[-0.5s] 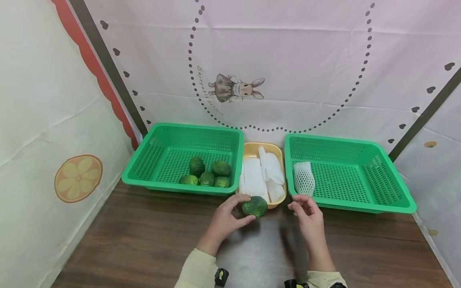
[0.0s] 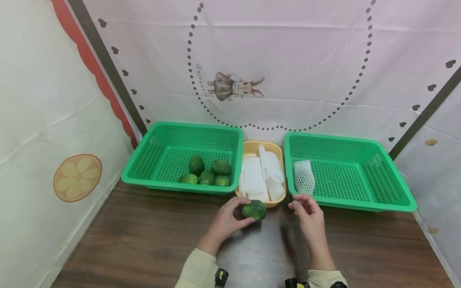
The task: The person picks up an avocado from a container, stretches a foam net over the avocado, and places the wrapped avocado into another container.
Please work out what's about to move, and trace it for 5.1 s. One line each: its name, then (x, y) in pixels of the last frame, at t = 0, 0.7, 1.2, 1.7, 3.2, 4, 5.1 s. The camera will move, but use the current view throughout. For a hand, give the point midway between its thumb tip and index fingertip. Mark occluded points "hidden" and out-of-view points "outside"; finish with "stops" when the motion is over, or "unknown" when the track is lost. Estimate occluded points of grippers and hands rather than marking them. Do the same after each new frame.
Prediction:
dark green avocado: (254, 210) (255, 214) (255, 217) (256, 219) (255, 225) stops
left hand: (243, 210) (245, 213) (245, 215) (246, 217) (242, 212) (228, 202) (224, 190)
right hand: (284, 197) (285, 198) (284, 198) (283, 199) (278, 182) (266, 169) (277, 159)

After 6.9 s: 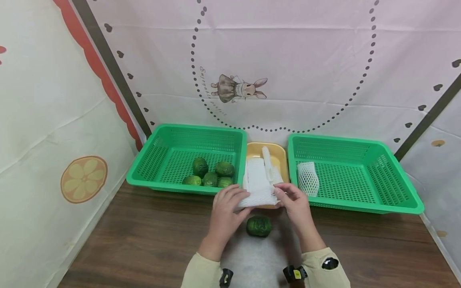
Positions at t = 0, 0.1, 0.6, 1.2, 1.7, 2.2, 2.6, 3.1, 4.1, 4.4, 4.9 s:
dark green avocado: (259, 226) (259, 226) (257, 226) (259, 225) (286, 189) (279, 196) (276, 200) (269, 202) (263, 211) (258, 212) (256, 212)
white foam net sleeve: (258, 198) (254, 198) (245, 196) (246, 199) (249, 200) (250, 202) (250, 206) (252, 207) (254, 213) stops
left hand: (242, 200) (239, 200) (234, 200) (235, 202) (235, 202) (237, 203) (240, 205) (244, 205) (256, 205) (259, 204) (259, 201)
right hand: (266, 188) (265, 188) (248, 219) (251, 221) (280, 190) (272, 196) (266, 201) (260, 203) (257, 209) stops

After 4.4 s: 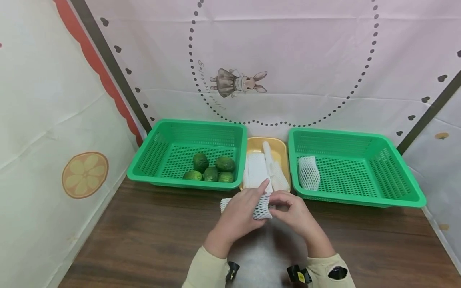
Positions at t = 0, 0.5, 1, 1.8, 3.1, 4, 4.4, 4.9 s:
dark green avocado: (258, 207) (255, 207) (245, 200) (328, 148) (326, 176) stops
white foam net sleeve: (256, 208) (255, 207) (244, 199) (322, 145) (323, 172) stops
left hand: (259, 199) (259, 197) (233, 178) (204, 170) (217, 180) (217, 180) (214, 177) (219, 169)
right hand: (257, 205) (255, 204) (247, 199) (320, 151) (321, 175) (326, 172) (332, 163) (304, 171)

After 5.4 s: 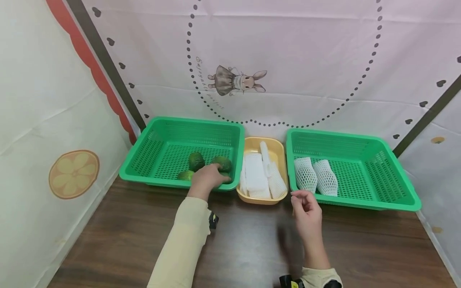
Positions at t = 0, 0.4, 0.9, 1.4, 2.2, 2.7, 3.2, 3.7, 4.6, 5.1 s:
green avocado: (225, 178) (224, 177) (223, 174) (222, 171) (221, 165) (223, 161) (234, 170) (242, 180) (251, 202) (254, 212)
left hand: (217, 172) (215, 171) (219, 173) (216, 167) (214, 160) (218, 159) (227, 168) (234, 178) (244, 202) (246, 210)

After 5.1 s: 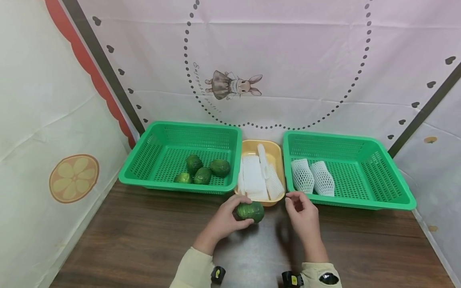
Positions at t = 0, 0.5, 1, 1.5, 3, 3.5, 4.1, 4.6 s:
green avocado: (251, 212) (250, 215) (250, 218) stops
left hand: (244, 211) (244, 213) (243, 214) (244, 216) (241, 215) (235, 212) (231, 207) (227, 194)
right hand: (277, 196) (276, 197) (276, 198) (275, 198) (254, 182) (242, 181) (253, 168) (254, 175)

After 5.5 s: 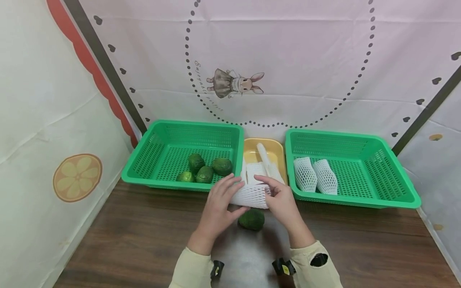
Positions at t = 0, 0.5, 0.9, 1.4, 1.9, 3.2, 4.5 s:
green avocado: (251, 220) (251, 220) (251, 220) (250, 218) (252, 218) (266, 195) (257, 206)
white foam net sleeve: (250, 196) (251, 198) (247, 201) (234, 199) (232, 202) (237, 205) (245, 208)
left hand: (237, 196) (238, 199) (232, 201) (222, 201) (223, 203) (228, 204) (238, 205)
right hand: (250, 185) (251, 190) (250, 189) (244, 210) (245, 215) (262, 191) (255, 204)

